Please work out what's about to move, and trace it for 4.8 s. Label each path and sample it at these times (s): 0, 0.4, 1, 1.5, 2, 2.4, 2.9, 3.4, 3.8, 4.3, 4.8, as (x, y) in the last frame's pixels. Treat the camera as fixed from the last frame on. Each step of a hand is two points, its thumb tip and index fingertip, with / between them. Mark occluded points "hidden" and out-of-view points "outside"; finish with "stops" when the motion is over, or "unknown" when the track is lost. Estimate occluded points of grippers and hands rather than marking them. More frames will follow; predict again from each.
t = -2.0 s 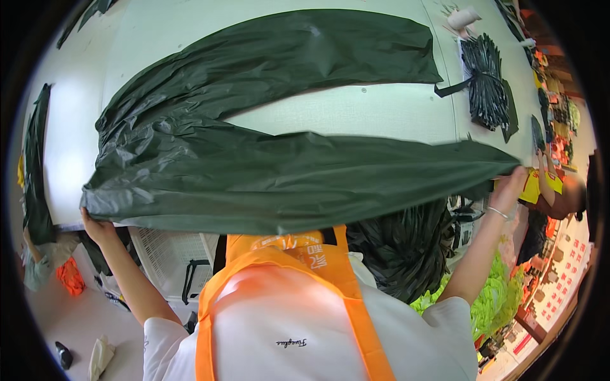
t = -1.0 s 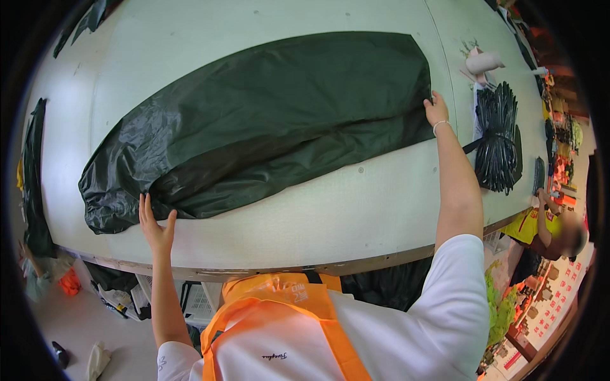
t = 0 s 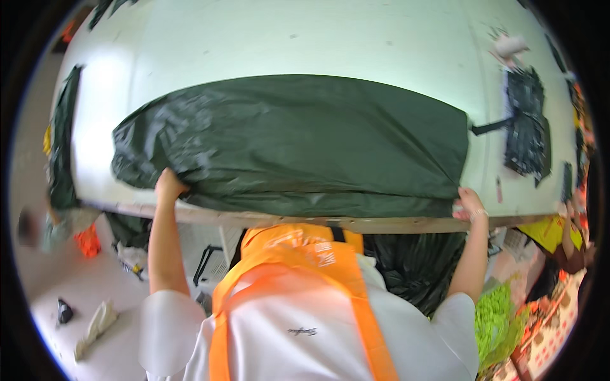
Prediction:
dark green rain pants: (291, 143) (276, 160) (283, 92) (281, 126) (235, 142) (231, 129) (220, 130) (252, 125) (298, 130) (349, 138) (345, 144)
left hand: (187, 189)/(172, 176) (180, 189)/(175, 181) (156, 189)/(159, 174) (122, 144)/(111, 146) (129, 118)/(136, 117) (131, 142)/(138, 144) (136, 128)/(123, 122) (223, 184)/(220, 155) (239, 181)/(236, 148) (225, 186)/(219, 156) (203, 201)/(197, 173)
right hand: (459, 186)/(459, 191) (446, 221)/(441, 225) (511, 156)/(514, 147) (374, 77)/(377, 63) (249, 93)/(256, 91) (232, 94)/(225, 73) (206, 97)/(204, 82) (207, 85)/(209, 71) (350, 90)/(359, 68) (490, 125)/(490, 143) (490, 129)/(488, 123)

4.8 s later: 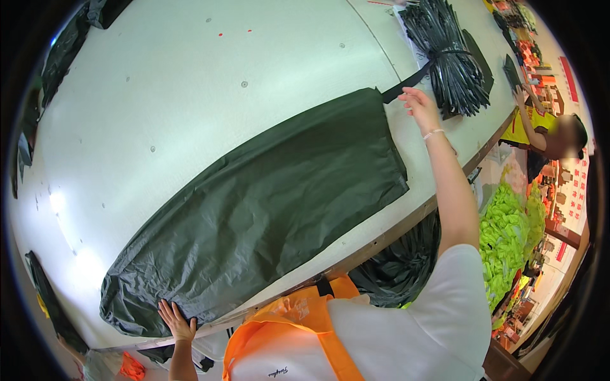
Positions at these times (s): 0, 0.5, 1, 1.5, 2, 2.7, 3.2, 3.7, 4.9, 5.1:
dark green rain pants: (267, 210) (264, 200) (266, 193) (249, 199) (220, 205) (215, 258) (211, 267) (202, 271) (244, 248) (245, 245)
left hand: (193, 318)/(172, 302) (193, 320)/(171, 303) (192, 322)/(170, 304) (188, 316)/(163, 303) (167, 335)/(153, 316) (164, 337)/(165, 328) (153, 307)/(151, 305) (151, 320)/(137, 315) (182, 308)/(159, 299) (174, 309)/(152, 299)
right hand: (407, 95)/(402, 88) (357, 97)/(349, 78) (366, 85)/(368, 75) (338, 95)/(342, 84) (344, 185)/(322, 179) (358, 217)/(350, 214) (341, 181)/(345, 154) (180, 302)/(160, 289) (271, 269)/(257, 250) (353, 189)/(355, 164)

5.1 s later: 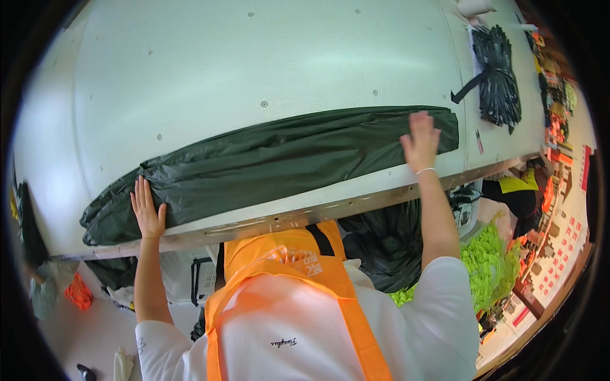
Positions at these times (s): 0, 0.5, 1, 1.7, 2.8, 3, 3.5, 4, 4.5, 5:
dark green rain pants: (272, 160) (266, 147) (237, 140) (131, 171) (154, 178) (161, 176) (144, 176) (160, 173) (156, 175) (143, 176)
left hand: (165, 201)/(145, 179) (272, 172)/(259, 137) (319, 143)/(304, 112) (80, 194)/(87, 186) (108, 193)/(93, 182) (109, 190)/(95, 178) (99, 174)/(84, 162) (175, 159)/(162, 139) (156, 216)/(168, 206) (162, 199)/(156, 203)
right hand: (404, 136)/(415, 113) (399, 162)/(397, 159) (492, 96)/(497, 93) (166, 215)/(155, 203) (251, 94)/(260, 98) (259, 96)/(270, 96) (228, 148)/(220, 117) (240, 147)/(245, 138) (142, 103)/(152, 117) (178, 184)/(160, 167)

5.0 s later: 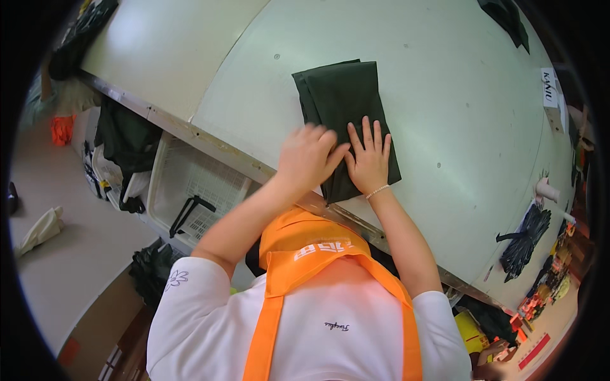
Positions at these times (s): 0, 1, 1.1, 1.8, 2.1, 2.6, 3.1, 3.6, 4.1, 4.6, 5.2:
dark green rain pants: (345, 119) outside outside outside stops
dark green rain pants: hidden hidden hidden hidden (420, 299) (436, 300) (489, 349) (409, 190) (377, 159) (377, 177) (376, 134)
left hand: (345, 153)/(328, 148) (235, 78)/(218, 60) (235, 77)/(218, 59) (271, 89)/(255, 73) (389, 238)/(404, 220) (400, 252)/(409, 227) (426, 249)/(422, 229) (303, 116)/(281, 99) (291, 116)/(282, 101) (250, 120)/(264, 113) (321, 98)/(293, 71)
right hand: (345, 151)/(350, 125) outside outside (415, 288)/(421, 295) (409, 305)/(409, 308) (432, 317)/(429, 317) (491, 375)/(494, 376) (356, 243)/(359, 225) (412, 265)/(445, 257) (479, 275)/(481, 266) (456, 229)/(471, 210)

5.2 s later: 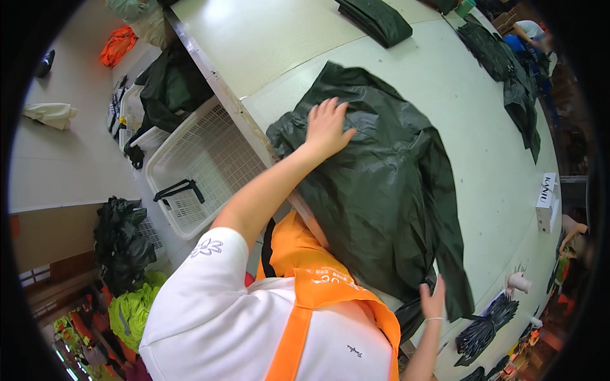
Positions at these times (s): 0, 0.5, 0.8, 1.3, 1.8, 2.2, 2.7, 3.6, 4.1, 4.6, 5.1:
dark green rain pants: (381, 176) (384, 172) (374, 159) (369, 158) (375, 174) (374, 172) (348, 177) (357, 158) (394, 189) (432, 202) (438, 203)
left hand: (353, 129)/(342, 101) (312, 167)/(308, 136) (286, 142)/(282, 116) (289, 138)/(293, 135) (316, 164)/(318, 153) (299, 165)/(298, 162) (243, 144)/(242, 133) (294, 68)/(283, 60) (345, 161)/(352, 133) (334, 154)/(347, 126) (327, 151)/(352, 126)
right hand: (423, 288)/(441, 275) (420, 331)/(428, 324) (443, 306)/(465, 287) (353, 224)/(353, 222) (369, 232)/(372, 245) (435, 197)/(445, 191) (422, 246)/(424, 235) (427, 216)/(430, 213) (450, 293)/(455, 294) (507, 274)/(504, 280) (518, 299)/(518, 295)

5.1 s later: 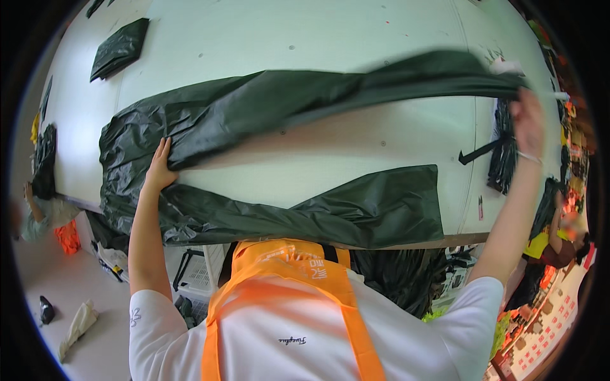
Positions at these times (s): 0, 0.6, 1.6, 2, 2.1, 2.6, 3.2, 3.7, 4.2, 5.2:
dark green rain pants: (243, 119) (259, 142) (260, 133) (235, 155) (230, 154) (244, 172) (260, 155) (253, 178) (251, 165) (307, 121)
left hand: (172, 173)/(166, 138) (172, 175)/(166, 143) (174, 175)/(162, 139) (128, 219)/(130, 222) (132, 217)/(138, 215) (108, 219)/(115, 208) (131, 227)/(139, 223) (99, 217)/(103, 206) (81, 210)/(85, 201) (174, 173)/(165, 153)
right hand: (520, 101)/(515, 94) (470, 152)/(471, 147) (486, 151)/(483, 154) (446, 239)/(447, 238) (446, 247)/(446, 245) (459, 223)/(462, 217) (419, 272)/(425, 268) (475, 245)/(473, 236) (521, 208)/(519, 201) (453, 156)/(457, 148)

